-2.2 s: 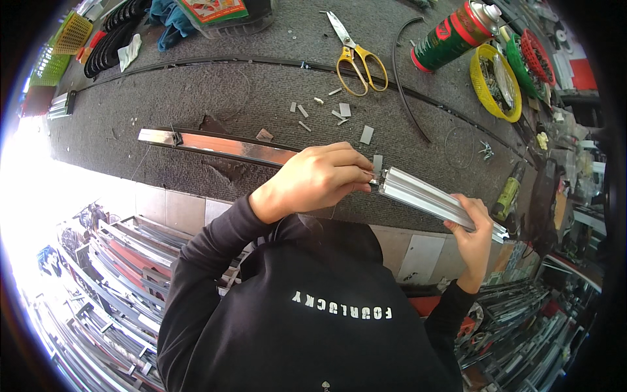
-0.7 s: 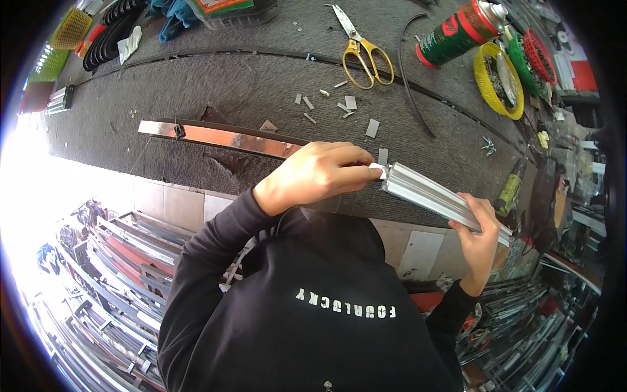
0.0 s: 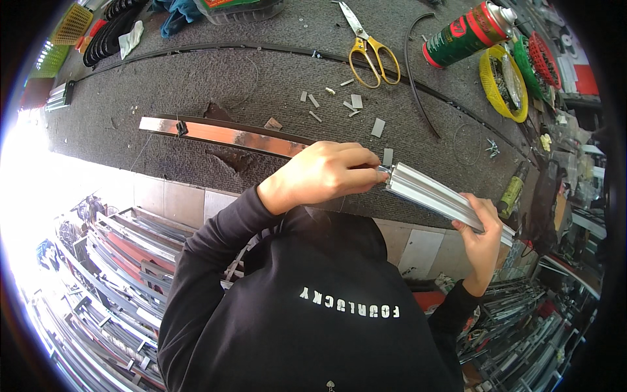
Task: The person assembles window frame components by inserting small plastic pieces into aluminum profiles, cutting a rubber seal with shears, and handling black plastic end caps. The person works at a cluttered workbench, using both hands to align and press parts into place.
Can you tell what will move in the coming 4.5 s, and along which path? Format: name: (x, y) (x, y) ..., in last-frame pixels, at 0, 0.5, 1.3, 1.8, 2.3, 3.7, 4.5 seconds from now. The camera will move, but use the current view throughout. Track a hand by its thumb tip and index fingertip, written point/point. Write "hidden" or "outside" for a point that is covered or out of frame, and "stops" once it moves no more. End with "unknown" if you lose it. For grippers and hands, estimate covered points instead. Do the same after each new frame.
silver aluminum profile: (449, 203) (445, 201) (412, 186) stops
brown profile with shiny copper strip: (263, 142) (263, 142) (263, 142) (234, 134) (233, 136) stops
small plastic insert: (384, 174) (382, 174) (327, 158) hidden hidden hidden hidden
left hand: (368, 186)/(382, 176) (368, 188)/(379, 176) (225, 123)/(222, 101) (322, 165)/(326, 149) (321, 169)/(327, 152) (321, 163)/(323, 150) (322, 169)/(323, 152)
right hand: (451, 221)/(465, 195) (451, 220)/(462, 193) (416, 200)/(426, 175) (414, 198)/(425, 174) (413, 195)/(425, 173) (416, 197)/(423, 170) (412, 198)/(419, 170)

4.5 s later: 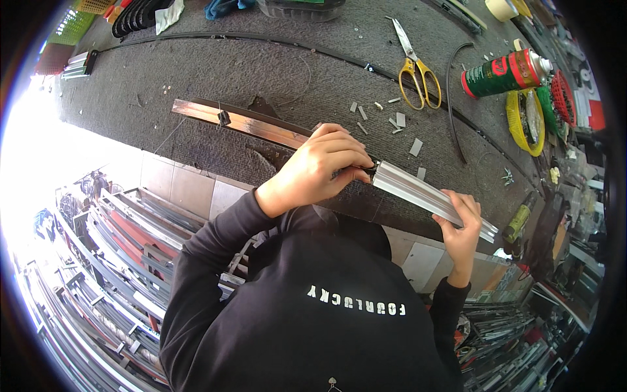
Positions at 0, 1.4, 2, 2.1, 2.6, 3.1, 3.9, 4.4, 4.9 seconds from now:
silver aluminum profile: (435, 201) (436, 202) (436, 203) (435, 203) (432, 202) (428, 200) (387, 187) (367, 168) (382, 174)
brown profile with shiny copper strip: (274, 132) (272, 132) (273, 132) (274, 131) (270, 134) (267, 131) (289, 136) (287, 121) (291, 134)
small black plastic slider: (223, 118) (223, 118) (223, 118) (223, 118) (223, 118) (221, 118) (251, 124) (275, 132) (274, 130)
left hand: (363, 180)/(368, 164) (361, 177)/(371, 162) (354, 175)/(365, 160) (353, 176)/(365, 160) (308, 146)/(312, 120) (161, 80)/(192, 66) (177, 79)/(218, 65) (269, 140)/(278, 123) (274, 139)/(277, 123)
right hand: (435, 215)/(445, 191) (436, 216)/(443, 187) (437, 216)/(443, 186) (436, 216)/(442, 186) (431, 214)/(439, 186) (428, 216)/(437, 187) (390, 203)/(398, 170) (370, 192)/(377, 155) (384, 194)/(391, 161)

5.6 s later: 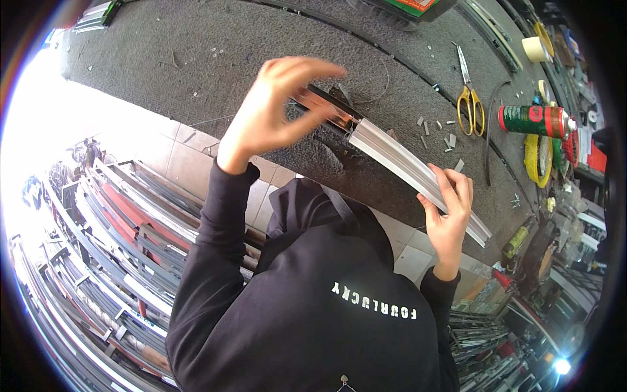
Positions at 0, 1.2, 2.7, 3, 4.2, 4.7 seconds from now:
silver aluminum profile: (419, 176) (378, 156) (385, 160) (384, 164) (368, 149) (368, 151)
brown profile with shiny copper strip: (338, 113) hidden (446, 206) (443, 208) (370, 137) (370, 138)
clear plastic jar with label: (402, 12) (402, 12) (402, 12) (402, 12) (402, 12) outside
left hand: (329, 118)/(344, 77) (313, 138)/(326, 91) (334, 143)/(350, 111) (338, 142)/(361, 115) (344, 141)/(362, 114) (404, 69)/outside
right hand: (417, 195)/(431, 168) (371, 165)/(392, 140) (374, 163)/(391, 146) (370, 165)/(391, 144) (414, 185)/(450, 161) outside

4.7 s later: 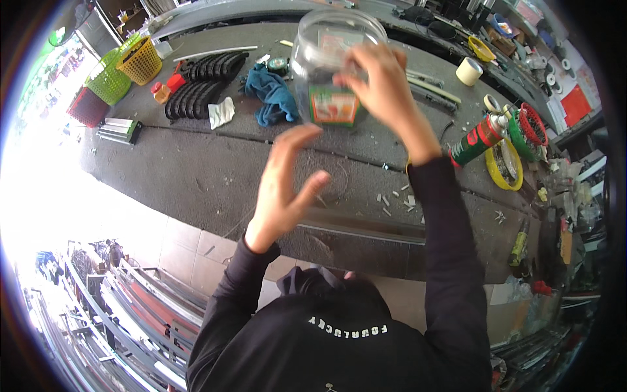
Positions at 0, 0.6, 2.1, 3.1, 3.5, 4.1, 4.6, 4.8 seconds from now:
clear plastic jar with label: (336, 71) (354, 140) (353, 136) (354, 132) (349, 128) (346, 128) (361, 139) (357, 133)
left hand: (329, 177)/(310, 130) (328, 164)/(334, 104) (339, 152)/(344, 98) (337, 147)/(337, 89) (331, 147)/(328, 90) (327, 141)/(322, 84) (347, 158)/(346, 104) (355, 139)/(337, 97)
right hand: (338, 82)/(348, 68) (390, 215)/(393, 207) (383, 142)/(383, 137) (421, 179)/(423, 164) (346, 148)/(351, 123) (474, 220)/(492, 211) (323, 143)/(321, 137) (356, 136)/(353, 131)

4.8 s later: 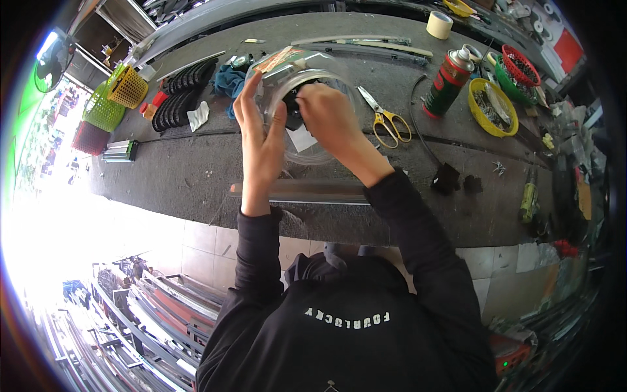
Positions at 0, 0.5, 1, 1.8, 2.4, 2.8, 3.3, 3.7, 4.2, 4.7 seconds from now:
clear plastic jar with label: (304, 103) (301, 105) (297, 104) (294, 102) (304, 103) (314, 102) stops
large black plastic end cap: (294, 108) (434, 134) (454, 158) (461, 150) (460, 153) stops
hollow black plastic end cap: hidden hidden hidden hidden hidden hidden hidden hidden (337, 121) (357, 195)
left hand: (286, 106)/(260, 73) (276, 98)/(256, 69) (263, 94)/(247, 69) (257, 91)/(245, 68) (274, 97)/(256, 67) (305, 111)/(286, 72) (302, 102)/(283, 64) (303, 107)/(285, 70) (300, 107)/(280, 69) (300, 98)/(278, 63)
right hand: (302, 105)/(299, 102) (450, 132)/(446, 132) (466, 162)/(466, 167) (459, 135)/(459, 143) (441, 117)/(449, 119) (301, 89)/(303, 82) (329, 111)/(330, 105) (325, 122)/(328, 120) (346, 136)/(353, 119) (392, 132)/(393, 128)

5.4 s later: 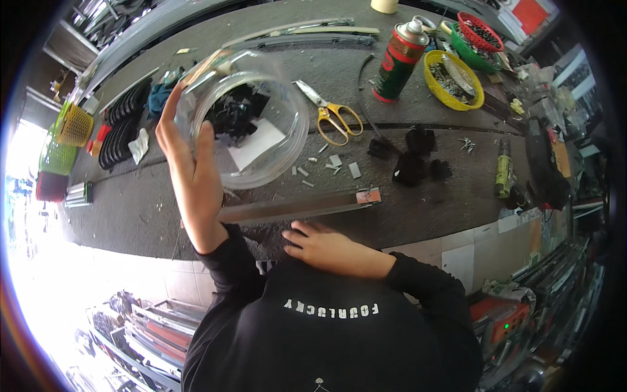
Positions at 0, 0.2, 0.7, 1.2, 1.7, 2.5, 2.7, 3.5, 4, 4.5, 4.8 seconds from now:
clear plastic jar with label: (243, 118) (237, 121) (237, 126) (211, 57) stops
hollow black plastic end cap: (320, 188) (324, 181) (337, 160) (440, 192) (442, 201) (481, 209) (474, 212) (477, 277) (486, 261) (483, 275) (483, 277)
curved black plastic chain track: hidden hidden hidden hidden hidden (111, 154) (74, 122) (427, 271) (438, 282) (449, 287) (444, 294)
left hand: (205, 121)/(180, 87) (199, 129)/(174, 94) (196, 134)/(168, 103) (167, 15)/(176, 19) (169, 113)/(171, 96) (122, 138)/(110, 125) (79, 137)/(62, 129) (440, 291)/(434, 261) (449, 286)/(449, 266) (459, 299)/(454, 275) (460, 304)/(453, 281)
right hand: (302, 256)/(289, 250) (297, 273)/(276, 260) (325, 173)/(338, 141) (436, 186)/(445, 182) (433, 201)/(447, 191) (493, 207)/(477, 191) (486, 223)/(473, 194) (479, 301)/(458, 268) (490, 281)/(477, 243) (485, 295)/(473, 263) (475, 300)/(481, 269)

